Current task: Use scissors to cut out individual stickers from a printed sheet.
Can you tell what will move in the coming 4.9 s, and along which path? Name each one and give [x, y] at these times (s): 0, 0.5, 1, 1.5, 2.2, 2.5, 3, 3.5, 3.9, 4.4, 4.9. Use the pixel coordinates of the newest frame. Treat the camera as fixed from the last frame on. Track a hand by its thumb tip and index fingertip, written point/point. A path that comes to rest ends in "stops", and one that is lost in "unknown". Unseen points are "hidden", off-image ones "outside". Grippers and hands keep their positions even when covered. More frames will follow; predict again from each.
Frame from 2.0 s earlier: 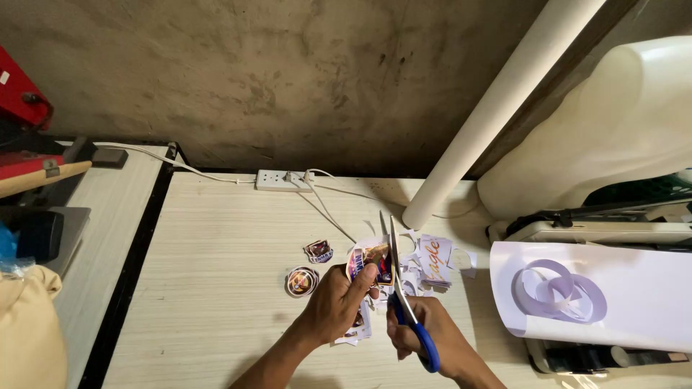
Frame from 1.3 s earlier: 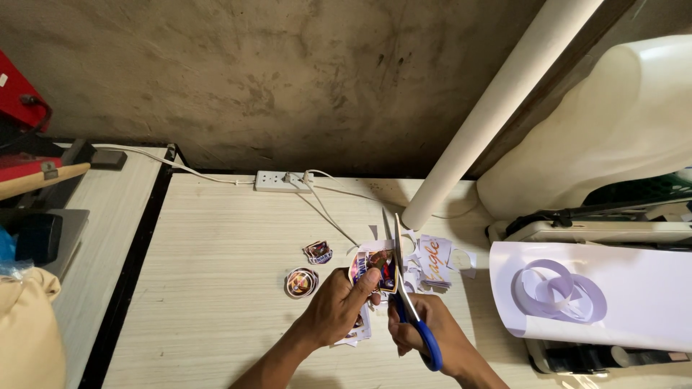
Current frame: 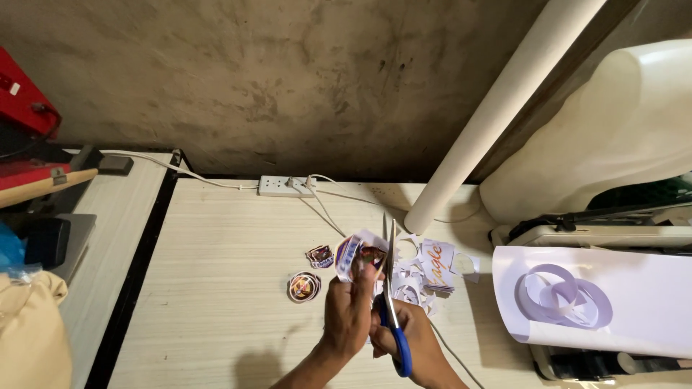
blue-handled scissors: [389, 299] [395, 295] [405, 303] stops
purple NMR 1 logo sticker: [361, 257] [366, 252] [368, 252] [372, 257] [373, 257] [378, 262] [384, 268] stops
left hand: [369, 269]/[383, 280] [363, 259]/[372, 282] [366, 261]/[361, 295] [371, 263]/[357, 297] [373, 263]/[372, 290] [378, 268]/[371, 303] [383, 272]/[395, 291] [386, 277]/[392, 304] [382, 274]/[390, 293] [388, 276]/[393, 305] [385, 275]/[391, 301]
right hand: [369, 327]/[372, 328] [380, 332]/[378, 324] [400, 348]/[405, 340] [408, 355]/[415, 346] [398, 346]/[403, 343] [398, 348]/[398, 336] [395, 347]/[393, 334] [390, 339]/[385, 315] [406, 346]/[403, 337] [390, 337]/[389, 329] [392, 337]/[384, 313]

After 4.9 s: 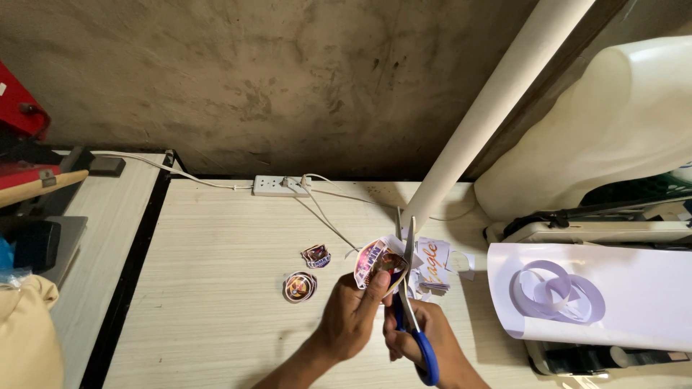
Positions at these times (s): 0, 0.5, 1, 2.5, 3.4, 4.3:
blue-handled scissors: [407, 301] [416, 303] [418, 310] stops
purple NMR 1 logo sticker: [381, 267] [376, 257] [378, 259] [391, 266] stops
left hand: [381, 274]/[388, 299] [372, 266]/[379, 287] [371, 261]/[378, 283] [388, 271]/[393, 296] [387, 274]/[384, 301] [390, 271]/[392, 299]
right hand: [389, 335]/[381, 311] [413, 349]/[420, 343] [418, 357]/[426, 350] [416, 356]/[418, 347] [418, 355]/[423, 348] [407, 344]/[416, 346]

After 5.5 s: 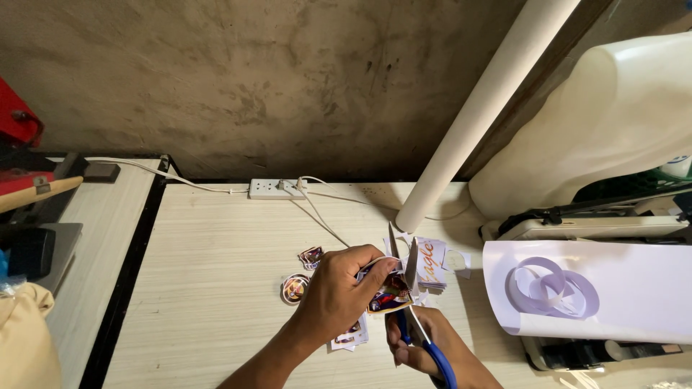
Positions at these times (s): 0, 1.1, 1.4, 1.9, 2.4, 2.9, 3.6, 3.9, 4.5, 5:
blue-handled scissors: [413, 313] [413, 313] [413, 314] [416, 311] [415, 310] [408, 301] [401, 303] [403, 303] [413, 310] [415, 310]
purple NMR 1 logo sticker: [387, 286] [408, 293] [405, 293] [393, 291] [390, 289] [390, 268] [380, 276] stops
left hand: [393, 262]/[389, 273] [393, 275]/[383, 298] [391, 274]/[382, 290] [387, 265]/[375, 277] [386, 263]/[375, 276] [389, 290]/[398, 277] [377, 275]/[387, 275] [375, 272]/[386, 266] [378, 273]/[373, 293] [376, 272]/[365, 294]
right hand: [399, 356]/[399, 342] [395, 344]/[393, 329] [398, 344]/[399, 335] [407, 345]/[410, 339] [406, 346]/[416, 343] [392, 334]/[394, 332] [382, 337]/[381, 330] [390, 342]/[393, 337] [409, 356]/[415, 347] [418, 357]/[426, 347]

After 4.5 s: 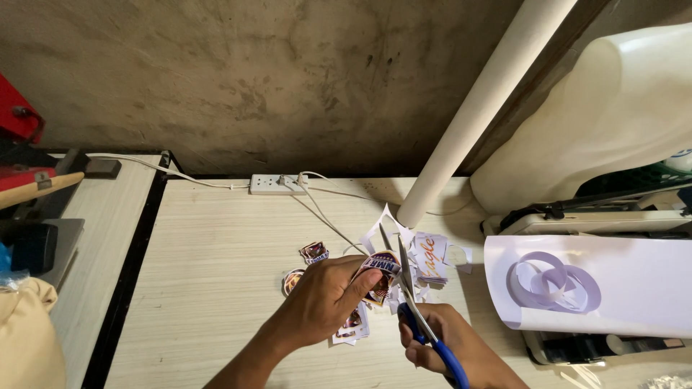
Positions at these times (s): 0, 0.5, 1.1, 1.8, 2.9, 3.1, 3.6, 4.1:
blue-handled scissors: [414, 307] [416, 307] [416, 306] [411, 311] [426, 285] [428, 275] [426, 269] [394, 294]
purple NMR 1 logo sticker: [379, 277] [377, 277] [381, 279] [388, 287] [409, 257] [405, 250] [382, 287] [359, 312]
left hand: [378, 270]/[374, 290] [377, 269]/[366, 291] [381, 274]/[378, 296] [385, 284]/[397, 289] [408, 255]/[415, 267] [405, 250]/[404, 270] [384, 291]/[385, 294] [346, 302]/[353, 314]
right hand: [410, 353]/[416, 343] [419, 354]/[427, 344] [412, 357]/[416, 342] [397, 353]/[396, 343] [409, 314]/[409, 314] [413, 299]/[414, 303] [393, 291]/[395, 285] [366, 317]/[366, 314]

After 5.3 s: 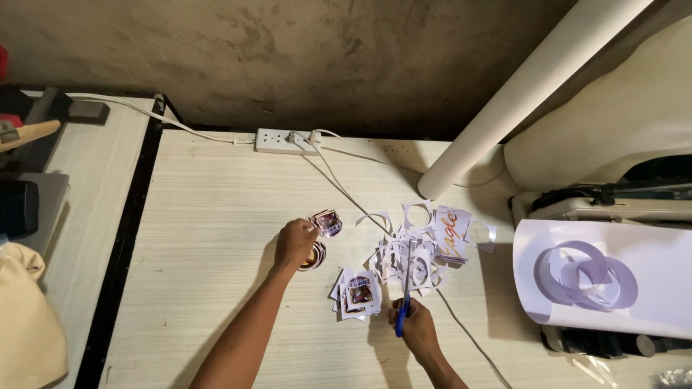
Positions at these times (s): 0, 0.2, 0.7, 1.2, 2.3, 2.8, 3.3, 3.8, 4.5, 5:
blue-handled scissors: [407, 290] [400, 277] [391, 283] [415, 284] [406, 298] [401, 298] [409, 301] [430, 294] [400, 328] [392, 339]
NMR 1 sticker on white paper square: [362, 292] [362, 292] [362, 292] [367, 287] [367, 308] [358, 307] [363, 318] [365, 306] [349, 295] [361, 295]
left hand: [319, 228]/[310, 227] [323, 263]/[320, 264] [352, 331]/[346, 319] [349, 296]/[358, 298] [361, 310]/[359, 287] [362, 306]/[359, 307] [345, 301]/[363, 303] [370, 318]/[370, 312] [363, 300]/[364, 297] [375, 306]/[377, 302]
right hand: [390, 308]/[392, 307] [384, 297]/[394, 295] [387, 302]/[390, 300] [386, 303]/[389, 295] [370, 324]/[372, 317] [368, 324]/[373, 315] [386, 320]/[384, 311] [390, 312]/[394, 301] [379, 367]/[378, 349] [374, 381]/[376, 365]

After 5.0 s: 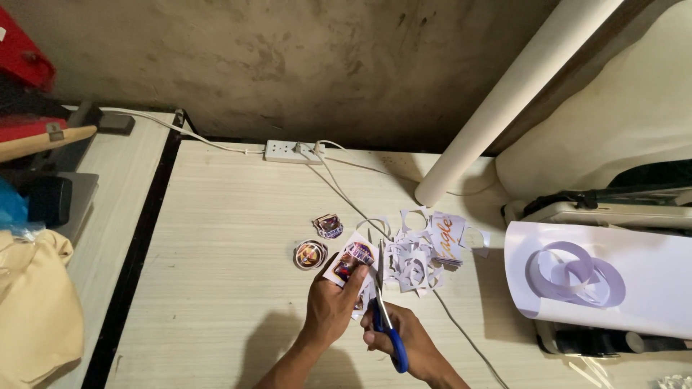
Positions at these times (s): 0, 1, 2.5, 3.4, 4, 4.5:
blue-handled scissors: [381, 303] [386, 291] [393, 296] stops
right hand: [364, 336]/[367, 327] [375, 323]/[371, 315] [385, 330]/[383, 323] [382, 330]/[383, 327] [383, 327]/[387, 328] [381, 328]/[382, 321]

